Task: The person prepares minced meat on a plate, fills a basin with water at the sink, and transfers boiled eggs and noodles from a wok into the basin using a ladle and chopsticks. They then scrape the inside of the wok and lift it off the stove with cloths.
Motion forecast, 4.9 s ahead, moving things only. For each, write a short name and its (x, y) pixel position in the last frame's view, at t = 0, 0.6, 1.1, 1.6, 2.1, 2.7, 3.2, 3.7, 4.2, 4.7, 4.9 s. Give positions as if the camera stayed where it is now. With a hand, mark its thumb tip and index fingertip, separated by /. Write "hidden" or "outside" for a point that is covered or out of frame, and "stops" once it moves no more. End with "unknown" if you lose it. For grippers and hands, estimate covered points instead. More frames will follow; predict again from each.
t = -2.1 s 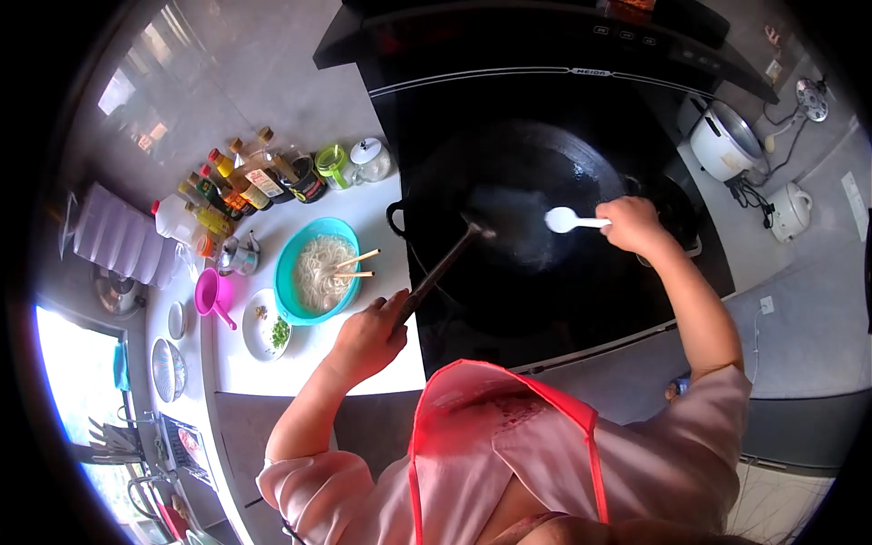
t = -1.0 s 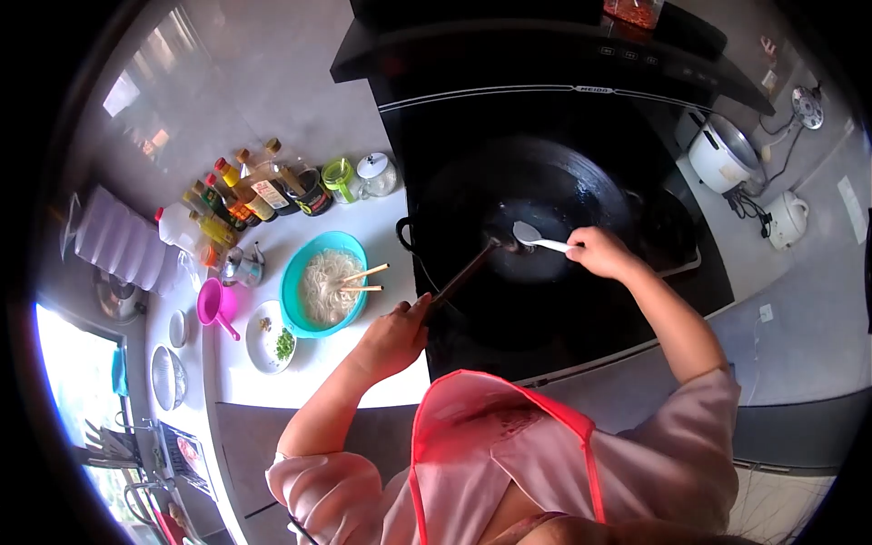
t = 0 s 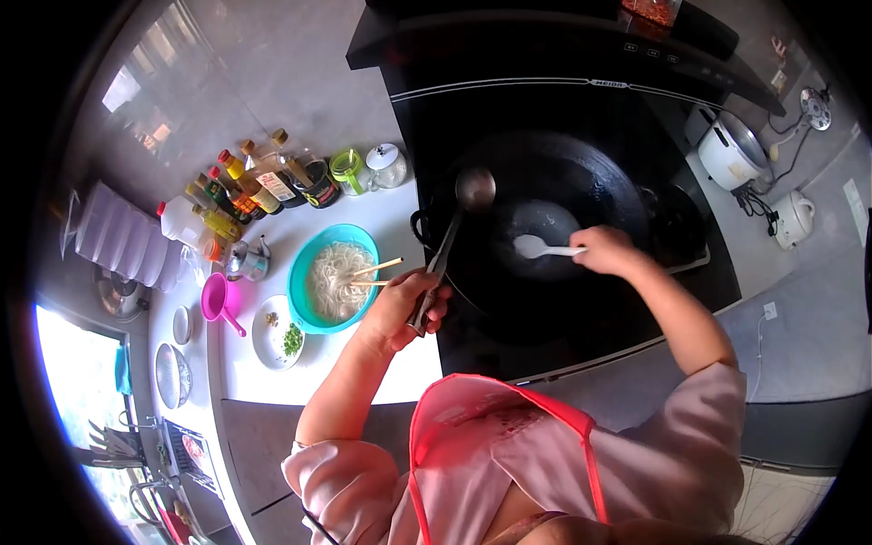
metal ladle: (447, 245) (447, 243) (447, 272) (454, 282) (467, 281) (445, 301) (457, 296) (487, 280) (491, 288) (337, 413) (270, 465)
white dish brush: (546, 249) (582, 254) (624, 231) (573, 260) (563, 283) (547, 258) (561, 249) (546, 241) (597, 258) (583, 250) (561, 251)
left hand: (432, 276)/(442, 281) (426, 298)/(437, 301) (426, 334)/(440, 318) (442, 355)/(452, 331) (464, 359)/(468, 324) (437, 374)/(448, 351) (448, 350)/(459, 352) (479, 355)/(478, 327) (459, 385)/(449, 334) (341, 497)/(317, 464) (302, 539)/(273, 515)
right hand: (579, 257)/(578, 254) (620, 254)/(618, 249) (655, 235)/(650, 234) (616, 252)/(608, 251) (610, 274)/(603, 269) (587, 253)/(583, 250) (593, 249)/(588, 243) (580, 249)/(580, 244) (633, 263)/(634, 262) (627, 265)/(627, 256) (574, 250)/(572, 241)

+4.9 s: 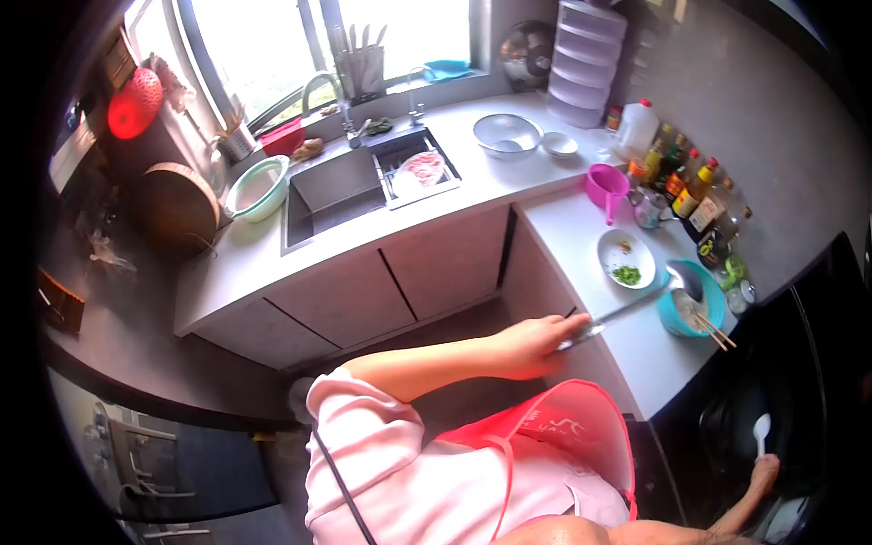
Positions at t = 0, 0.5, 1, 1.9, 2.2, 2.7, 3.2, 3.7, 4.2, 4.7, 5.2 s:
metal ladle: (632, 307) (365, 231) (338, 246) stops
white dish brush: (762, 435) (534, 195) (385, 159) (389, 154) (393, 154) (393, 154) (393, 154) (393, 154) (393, 154) (393, 154) hidden
blue cloth: (446, 68) (446, 68) (446, 68) (446, 68) (446, 68) (446, 68) (450, 64) (466, 95) (628, 271) (781, 472) (781, 473)
gray-green cloth: hidden hidden hidden hidden hidden hidden (442, 67) (471, 105) (598, 298) (741, 337) (755, 346)
left hand: (557, 357)/(584, 319) (358, 295)/(345, 264) (349, 286)/(329, 274) (322, 264)/(314, 267) (300, 223)/(295, 224) (319, 153)/(315, 151) (327, 132)/(324, 129) (427, 125)/(429, 99) (585, 283)/(600, 264) (741, 332)/(747, 320) (760, 345)/(753, 341)
right hand: (764, 441)/(766, 437) (556, 217)/(555, 210) (400, 146)/(404, 145) (403, 149)/(401, 145) (414, 127)/(412, 125) (433, 76)/(442, 70) (449, 71)/(449, 70) (483, 101)/(477, 99) (620, 290)/(607, 277) (790, 488)/(791, 481) (780, 475)/(782, 477)

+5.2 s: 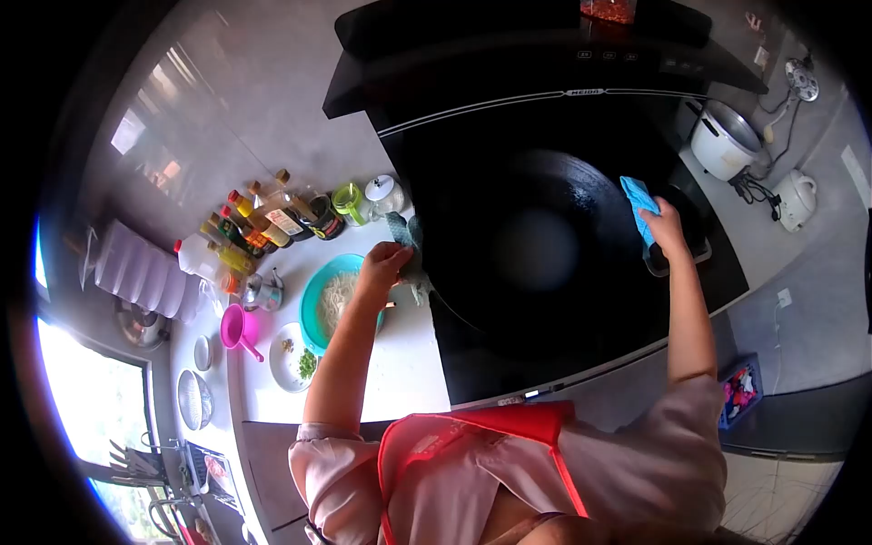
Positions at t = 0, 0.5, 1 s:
blue cloth: (639, 207) (640, 209) (577, 226)
gray-green cloth: (407, 252) (411, 255) (292, 388)
large black wok: (529, 245) (528, 245) (429, 309)
left hand: (407, 245)/(403, 250) (409, 252)/(413, 256) (292, 393)/(296, 383)
right hand: (642, 207)/(649, 198) (636, 206)/(642, 207) (570, 227)/(569, 211)

